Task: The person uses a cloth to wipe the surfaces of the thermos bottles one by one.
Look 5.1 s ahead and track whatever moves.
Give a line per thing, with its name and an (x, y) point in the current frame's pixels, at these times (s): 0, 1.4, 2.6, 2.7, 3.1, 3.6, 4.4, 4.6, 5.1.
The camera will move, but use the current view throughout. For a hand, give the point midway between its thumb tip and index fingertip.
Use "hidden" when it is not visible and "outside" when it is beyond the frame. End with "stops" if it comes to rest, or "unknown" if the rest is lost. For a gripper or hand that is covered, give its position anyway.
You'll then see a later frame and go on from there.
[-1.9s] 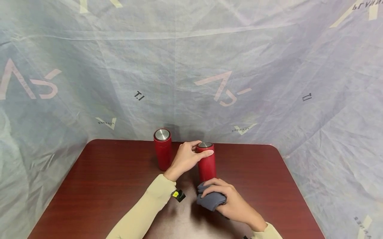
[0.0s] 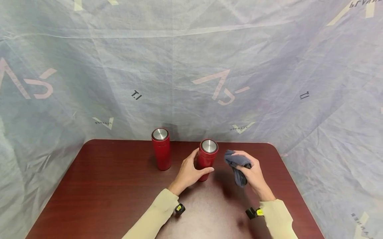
gray cloth: (238, 165) (224, 148) (221, 151) (221, 151) (216, 151) (213, 151) (206, 147) (206, 146) (209, 145)
right hand: (234, 159) (219, 140) (217, 146) (217, 147) (215, 150) (210, 151) (203, 148) (202, 147) (205, 144)

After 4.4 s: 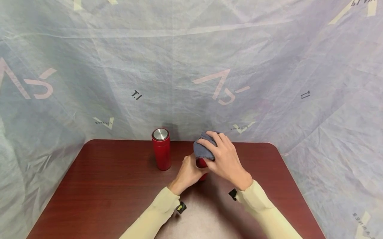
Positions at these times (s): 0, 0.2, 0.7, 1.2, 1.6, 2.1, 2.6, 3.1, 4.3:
gray cloth: (206, 147) (206, 145) (209, 145) (211, 146) (213, 145) (214, 146) (218, 147) (222, 151) (233, 168)
right hand: (204, 148) (203, 147) (205, 144) (207, 143) (209, 142) (210, 141) (213, 139) (218, 140) (233, 159)

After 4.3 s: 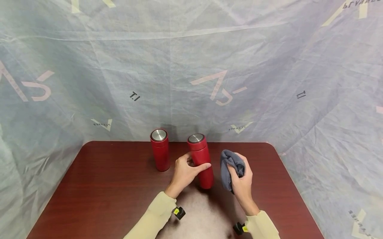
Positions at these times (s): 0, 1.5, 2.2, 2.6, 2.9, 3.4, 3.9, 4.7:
red thermos bottle: (202, 162) (202, 161) (202, 158) (202, 155) (203, 155) stops
gray cloth: (231, 167) (224, 185) (230, 176) (231, 174) (230, 175) (227, 180) (226, 183) (224, 186)
left hand: (206, 160) (202, 155) (202, 153) (203, 151) (204, 151) (206, 151) (208, 155) (208, 157)
right hand: (231, 159) (222, 183) (230, 168) (231, 163) (229, 164) (228, 164) unknown

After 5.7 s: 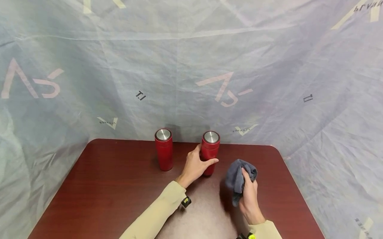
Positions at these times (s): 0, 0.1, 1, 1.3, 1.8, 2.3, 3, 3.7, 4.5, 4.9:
gray cloth: (239, 178) (239, 177) (236, 176) (233, 178) (224, 181) (207, 178) (191, 164) (187, 152) (187, 156) (187, 158)
left hand: (214, 153) (214, 153) (214, 151) (208, 152) (188, 167) (163, 165) (151, 147) (165, 136) (164, 137) (160, 137)
right hand: (242, 168) (241, 167) (237, 167) (235, 167) (224, 173) (206, 169) (190, 154) (186, 142) (186, 145) (185, 147)

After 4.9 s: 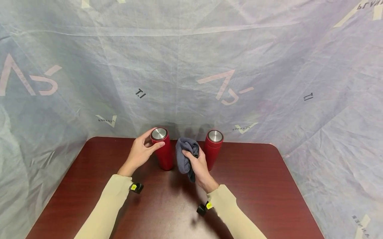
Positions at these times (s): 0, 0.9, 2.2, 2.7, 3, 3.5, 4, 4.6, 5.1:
red thermos bottle: (163, 150) (167, 156) (164, 155) (163, 154) (164, 155) (167, 160) (169, 163) stops
gray cloth: (187, 157) (177, 152) (179, 166) (183, 173) (182, 172) (179, 162) (177, 156) stops
left hand: (160, 136) (159, 139) (151, 137) (149, 136) (151, 137) (157, 141) (161, 141) (165, 139) (166, 138)
right hand: (185, 145) (176, 144) (177, 159) (180, 166) (180, 165) (176, 155) (175, 149) (173, 153) (173, 155)

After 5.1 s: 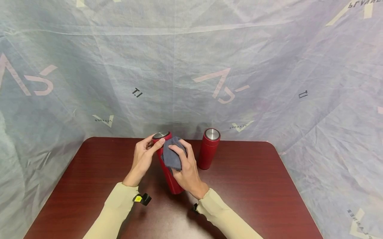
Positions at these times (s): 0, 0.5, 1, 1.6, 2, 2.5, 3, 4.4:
gray cloth: (173, 154) (171, 156) (169, 162) (169, 175) (170, 183) (170, 181) (167, 169) (176, 154)
left hand: (163, 137) (163, 136) (162, 134) (159, 134) (158, 133) (156, 133) (160, 136) (159, 141)
right hand: (170, 154) (166, 159) (165, 165) (163, 182) (165, 191) (163, 188) (160, 175) (172, 148)

